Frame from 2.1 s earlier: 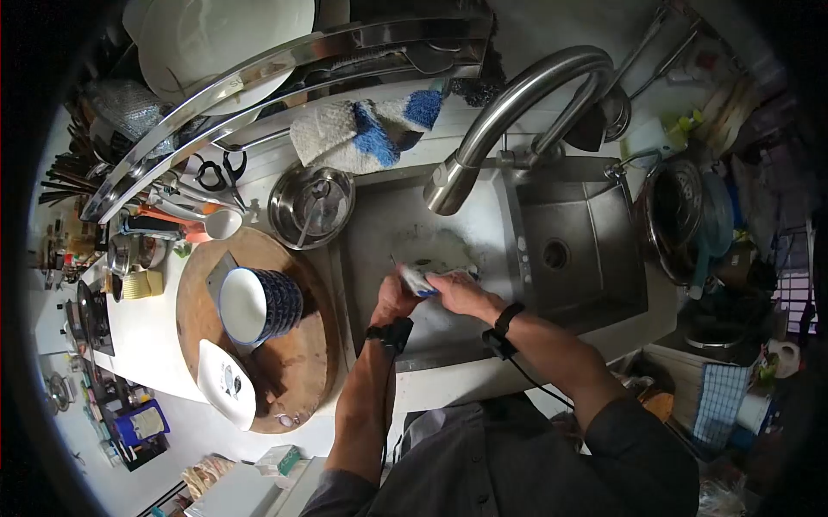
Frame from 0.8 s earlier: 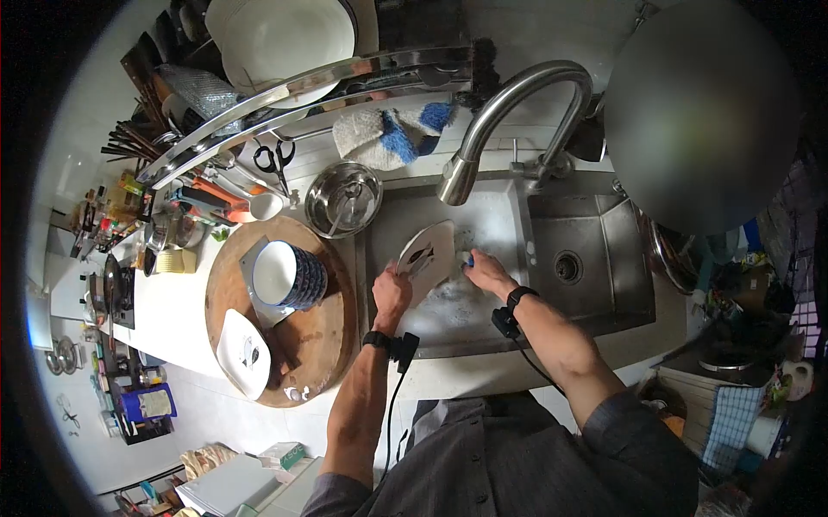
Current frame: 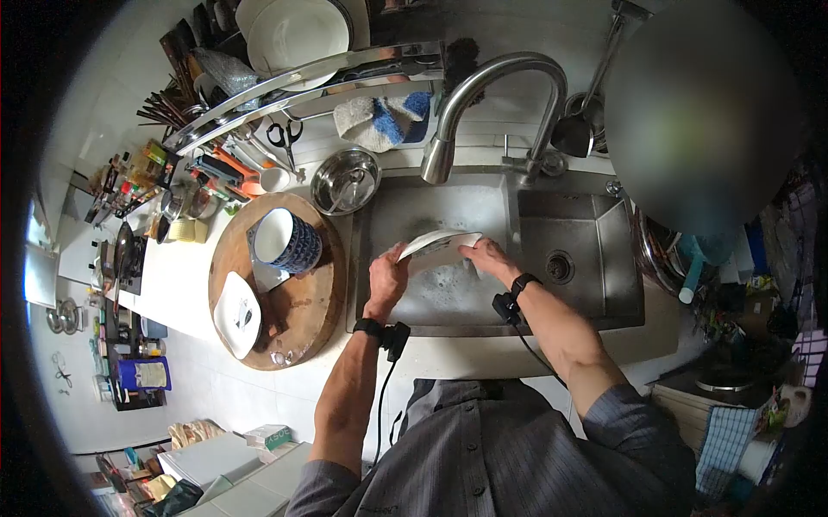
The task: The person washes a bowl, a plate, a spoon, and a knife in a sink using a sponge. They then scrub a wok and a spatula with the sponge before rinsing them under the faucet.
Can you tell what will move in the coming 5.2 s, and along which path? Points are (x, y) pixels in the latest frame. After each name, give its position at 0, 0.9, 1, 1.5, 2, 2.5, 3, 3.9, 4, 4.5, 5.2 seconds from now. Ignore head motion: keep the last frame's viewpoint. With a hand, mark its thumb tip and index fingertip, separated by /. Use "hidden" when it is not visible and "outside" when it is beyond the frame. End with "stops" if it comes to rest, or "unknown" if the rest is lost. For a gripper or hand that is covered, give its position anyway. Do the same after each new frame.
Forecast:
white square plate with fish design: (439, 247) (442, 237) (441, 239) (425, 234) (247, 274) (248, 302) (252, 305) (238, 305) stops
cleaver with wooden handle: (267, 277) (267, 277) (267, 277) (267, 277) (267, 277) (267, 277) (267, 277) (257, 263) (257, 262) (224, 266) (310, 266)
right hand: (460, 249)/(470, 253) (466, 272)/(463, 274) (461, 272)/(458, 275) (434, 258)/(434, 257) (234, 305)/(240, 300) (231, 329)/(238, 311) (246, 317)/(256, 311) (270, 321)/(275, 308) (268, 321)/(275, 309) (233, 320)/(231, 316) (333, 342)/(324, 332)

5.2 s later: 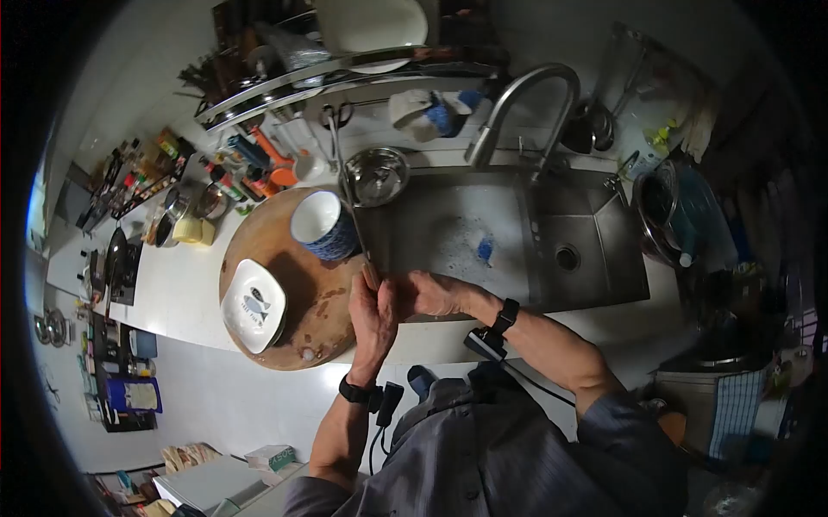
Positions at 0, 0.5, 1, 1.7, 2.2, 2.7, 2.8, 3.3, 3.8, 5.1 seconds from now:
blue and white sponge cloth: (484, 251) (486, 246) (460, 256) (470, 243) (447, 245) (487, 245) (489, 247) (463, 243) (455, 229) (458, 244)
cleaver with wooden handle: (361, 242) (437, 258) (439, 261) (451, 260) (449, 239) (449, 247) (444, 244) (452, 246) (446, 257) (453, 266)
left hand: (387, 280)/(381, 280) (453, 290)/(449, 297) (437, 274)/(438, 275) (430, 278)/(433, 277) (440, 260)/(442, 261) (435, 265)/(437, 266) (439, 263)/(440, 263) (445, 278)/(437, 273) (431, 287)/(430, 278) (433, 293)/(431, 286)
right hand: (395, 311)/(383, 303) (487, 247)/(490, 229) (457, 255)/(456, 256) (471, 231)/(475, 235) (446, 252)/(444, 261) (480, 244)/(484, 249) (482, 243)/(484, 248) (454, 253)/(457, 258) (454, 247)/(456, 243) (466, 248)/(472, 250)

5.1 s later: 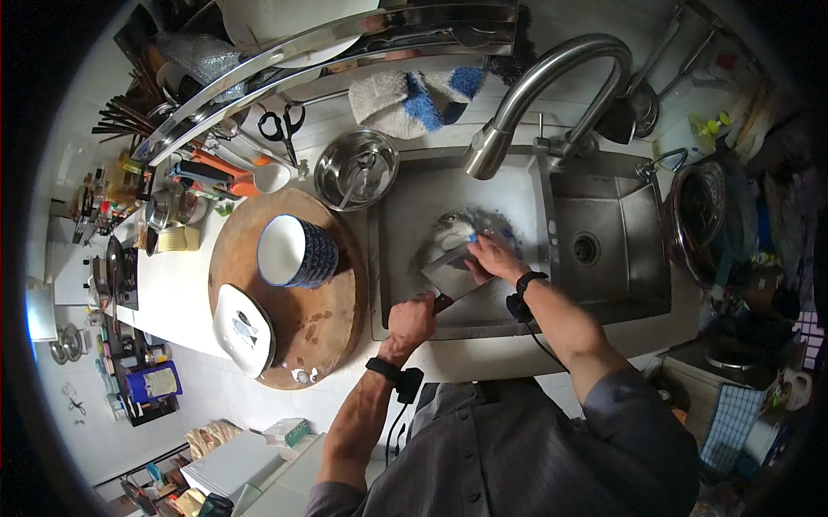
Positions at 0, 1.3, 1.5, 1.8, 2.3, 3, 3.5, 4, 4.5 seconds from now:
blue and white sponge cloth: (462, 240) (498, 211) (491, 211) (474, 215) (488, 245) (458, 262) (463, 279) (466, 281) (470, 282)
cleaver with wooden handle: (454, 273) (459, 233) (458, 226) (451, 230) (423, 229) (424, 232) (436, 245) (439, 234) (452, 240)
left hand: (429, 313)/(428, 304) (446, 278)/(429, 250) (449, 267)/(427, 238) (451, 265)/(431, 244) (443, 255)/(437, 250) (449, 248)/(447, 245) (455, 260)/(454, 256) (462, 255)/(465, 252) (454, 265)/(457, 263)
right hand: (471, 248)/(478, 247) (496, 206)/(502, 212) (489, 207)/(496, 212) (472, 223)/(481, 222) (493, 246)/(497, 242) (459, 267)/(464, 260) (478, 274)/(477, 272) (476, 277)/(475, 271) (492, 276)/(492, 275)

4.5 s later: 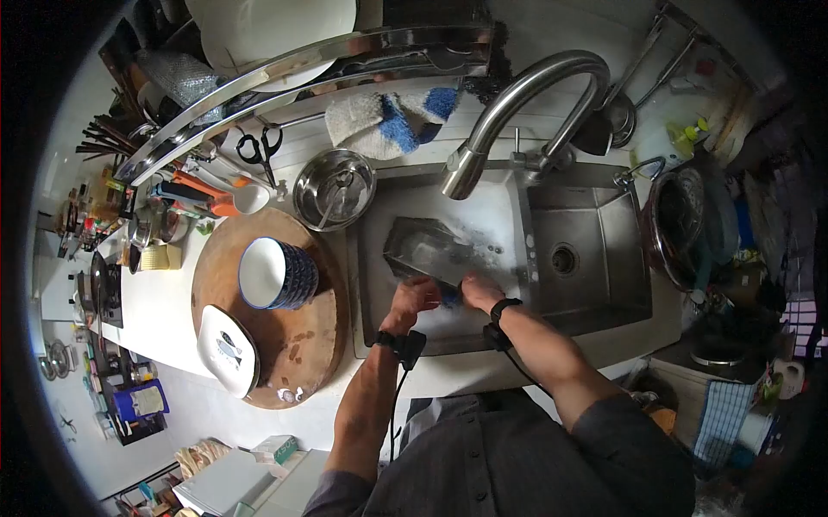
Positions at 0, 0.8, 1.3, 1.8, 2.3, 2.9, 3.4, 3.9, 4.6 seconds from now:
blue and white sponge cloth: (450, 297) (456, 304) (472, 314) (469, 299) (487, 325) (455, 319) (432, 317) (422, 310) (429, 301)
cleaver with wooden handle: (431, 256) (423, 261) (426, 260) (429, 254) (440, 265) (415, 237) (339, 197) (319, 185) (320, 185)
left hand: (433, 282)/(436, 280) (426, 295)/(428, 296) (449, 284)/(449, 296) (459, 277)/(456, 287) (490, 301)/(482, 297) (458, 302)/(454, 302) (434, 303)/(431, 304) (423, 298)/(420, 297) (432, 288)/(433, 281)
right hand: (472, 291)/(472, 289) (449, 296)/(462, 297) (463, 302)/(471, 305) (477, 303)/(481, 294) (485, 318)/(486, 315) (472, 293)/(480, 277) (382, 232)/(388, 216) (349, 207)/(354, 193) (428, 276)/(427, 274)

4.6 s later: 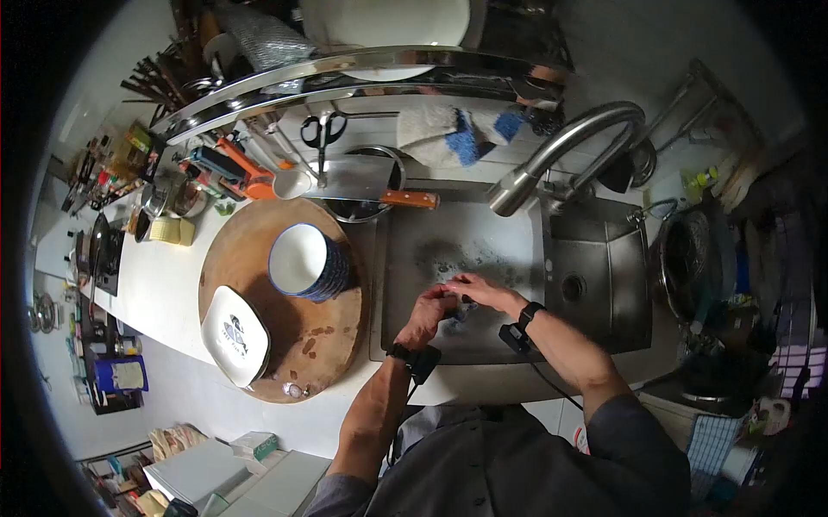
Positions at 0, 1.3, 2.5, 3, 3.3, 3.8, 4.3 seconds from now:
blue and white sponge cloth: (453, 310) (443, 260) (465, 312) (468, 319) (457, 304) (493, 311) (498, 312)
left hand: (457, 298)/(458, 292) (430, 312)/(423, 305) (467, 308)/(461, 301) (465, 318)/(468, 305) (450, 308)/(450, 300) (469, 300)/(467, 296) (480, 307)/(466, 304)
right hand: (452, 287)/(451, 285) (461, 246)/(458, 243) (471, 289)/(469, 292) (467, 298)/(462, 295) (457, 292)/(461, 295) (495, 285)/(490, 285) (498, 299)/(500, 292)

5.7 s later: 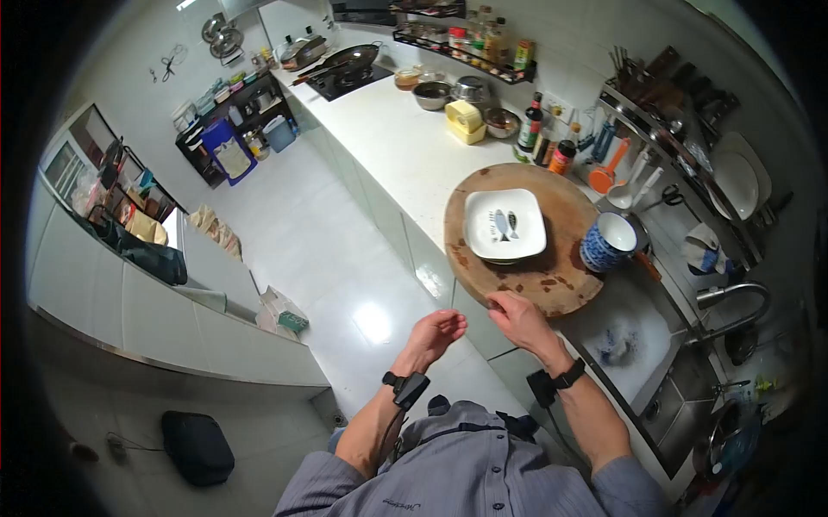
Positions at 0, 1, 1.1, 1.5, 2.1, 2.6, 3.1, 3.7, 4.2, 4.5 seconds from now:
metal spatula: (334, 70) (334, 70) (334, 70) (334, 70) (334, 70) (334, 69) (349, 53) (337, 63) (329, 75) (317, 97)
black wok with wooden handle: (351, 59) (351, 59) (351, 59) (351, 59) (351, 59) (351, 59) (351, 59) (347, 59) (341, 76) (339, 99)
left hand: (452, 311)/(456, 313) (257, 247)/(259, 246) (251, 229)/(252, 229) (243, 184)/(243, 183) (258, 110)/(259, 109) (273, 89)/(274, 88) (300, 69)/(304, 71) (306, 68)/(307, 69) (286, 85)/(289, 85) (273, 104)/(277, 103)
right hand: (494, 311)/(492, 301) (332, 162)/(334, 165) (330, 151)/(331, 153) (318, 127)/(319, 129) (302, 89)/(302, 93) (314, 66)/(315, 67) (328, 55)/(327, 58) (307, 66)/(305, 68) (292, 81)/(290, 84) (275, 104)/(271, 108)

